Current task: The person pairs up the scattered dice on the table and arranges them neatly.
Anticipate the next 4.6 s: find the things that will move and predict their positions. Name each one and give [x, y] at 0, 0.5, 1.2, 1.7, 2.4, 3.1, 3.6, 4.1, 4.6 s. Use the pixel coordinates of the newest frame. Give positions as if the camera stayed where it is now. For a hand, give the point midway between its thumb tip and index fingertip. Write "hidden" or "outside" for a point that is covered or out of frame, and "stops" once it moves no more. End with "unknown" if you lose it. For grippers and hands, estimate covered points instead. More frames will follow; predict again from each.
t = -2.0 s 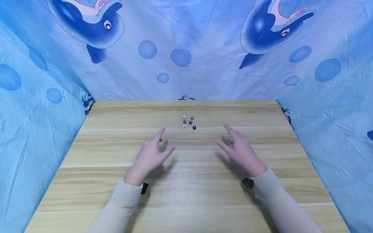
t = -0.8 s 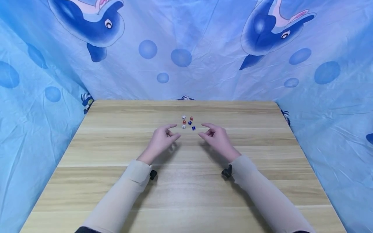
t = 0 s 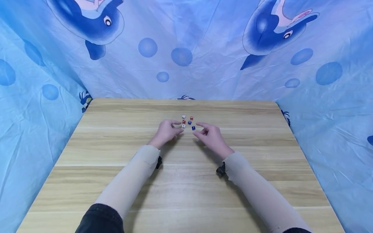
white die: [184, 126] [184, 126] [184, 126] [186, 130] [192, 143] stops
left hand: [179, 127] [180, 127] [181, 128] [183, 132] [188, 147] stops
right hand: [191, 128] [191, 128] [193, 129] [192, 131] [188, 144] stops

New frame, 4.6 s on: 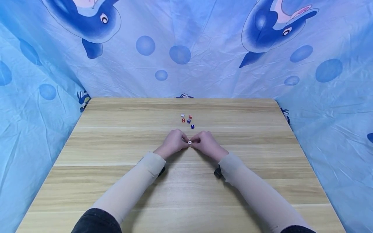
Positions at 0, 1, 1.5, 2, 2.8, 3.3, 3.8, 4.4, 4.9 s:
white die: [183, 116] [183, 116] [181, 117] [181, 116] [184, 115] [189, 126] [192, 141] stops
right hand: [186, 144] [179, 115] [177, 117] [178, 119] [180, 118] [185, 129] [189, 144] stops

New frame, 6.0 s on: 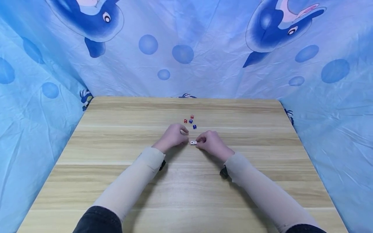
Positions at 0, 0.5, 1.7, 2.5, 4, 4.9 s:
blue die: [195, 127] [195, 127] [194, 128] [192, 136] stops
left hand: [185, 137] [191, 126] [191, 130] [189, 138] stops
right hand: [193, 145] [193, 145] [193, 145] [193, 145] [196, 125] [187, 122]

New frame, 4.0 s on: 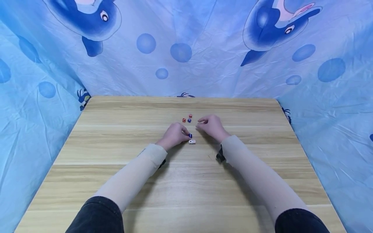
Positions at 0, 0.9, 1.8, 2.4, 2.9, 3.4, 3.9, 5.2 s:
blue die: [189, 120] [189, 120] [195, 129] [194, 135] stops
left hand: [187, 138] [187, 138] [187, 138] [187, 138] [187, 138] [187, 138] [187, 138] [178, 121]
right hand: [194, 124] [186, 121] [192, 131] [191, 137] stops

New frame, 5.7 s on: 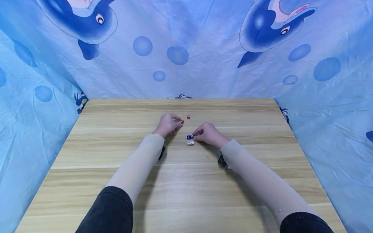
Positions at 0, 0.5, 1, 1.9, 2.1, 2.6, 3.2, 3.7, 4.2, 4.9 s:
red die: [182, 122] [182, 122] [183, 122] [188, 131] stops
left hand: [178, 122] [179, 123] [179, 124] [184, 133] stops
right hand: [189, 138] [189, 138] [189, 139] [189, 139] [189, 139] [189, 138] [189, 138] [190, 135] [190, 122] [186, 118]

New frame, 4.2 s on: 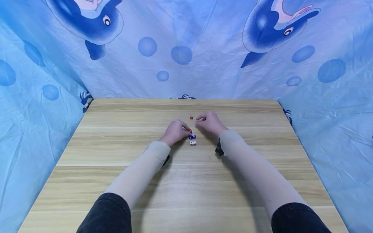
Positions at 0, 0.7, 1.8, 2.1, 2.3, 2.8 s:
red die: [191, 117] [191, 117] [193, 118] [194, 122] [194, 127] [194, 130]
right hand: [193, 122] [189, 118] [189, 120] [191, 125] [191, 128] [191, 131]

